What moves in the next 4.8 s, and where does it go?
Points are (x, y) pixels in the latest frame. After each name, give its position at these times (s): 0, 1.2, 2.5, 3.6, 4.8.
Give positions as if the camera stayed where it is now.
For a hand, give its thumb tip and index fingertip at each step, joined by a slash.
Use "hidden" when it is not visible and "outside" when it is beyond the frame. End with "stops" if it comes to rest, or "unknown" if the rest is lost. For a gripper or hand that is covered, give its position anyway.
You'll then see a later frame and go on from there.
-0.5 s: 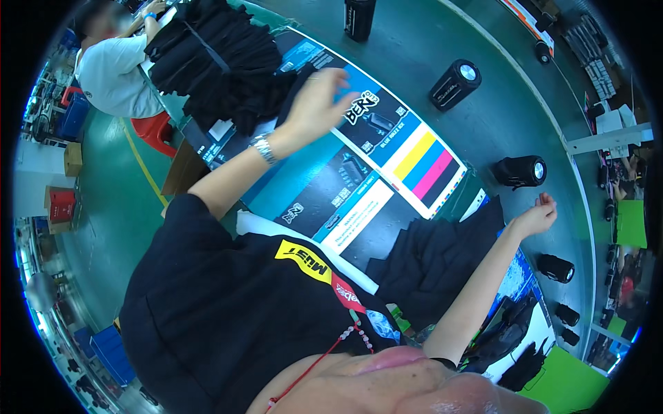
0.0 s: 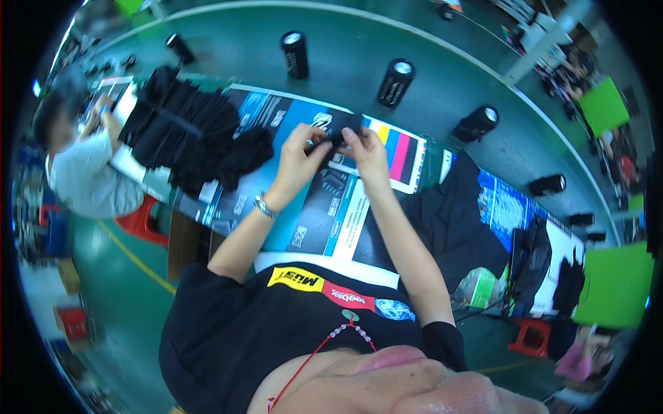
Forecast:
black fabric sleeve: (338, 130) (429, 187) (446, 83) (444, 117) (477, 97)
black cylindrical speaker: (395, 83) (395, 83) (395, 83) (442, 115) (470, 102)
left hand: (327, 145)/(323, 136) (358, 152)/(367, 136) (429, 71)/(431, 78) (439, 96)/(440, 100) (445, 84)/(440, 88)
right hand: (353, 131)/(353, 127) (389, 161)/(391, 148) (458, 79)/(455, 78) (455, 119)/(451, 115) (487, 97)/(478, 94)

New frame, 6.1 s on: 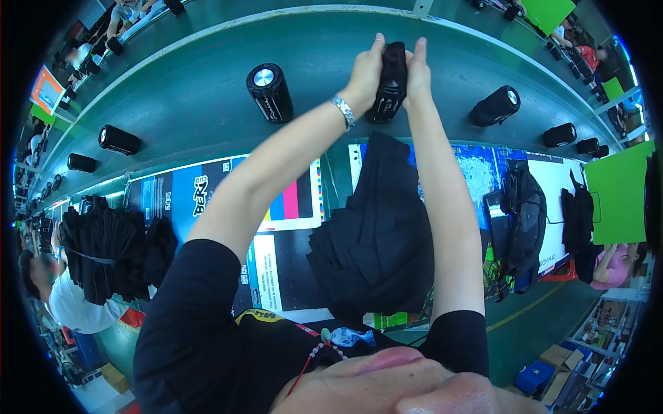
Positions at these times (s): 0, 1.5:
black fabric sleeve: (391, 81) (383, 137)
black cylindrical speaker: (390, 85) (385, 134)
left hand: (374, 32)/(395, 47) (206, 212)/(207, 203)
right hand: (433, 43)/(394, 48) (268, 193)/(273, 171)

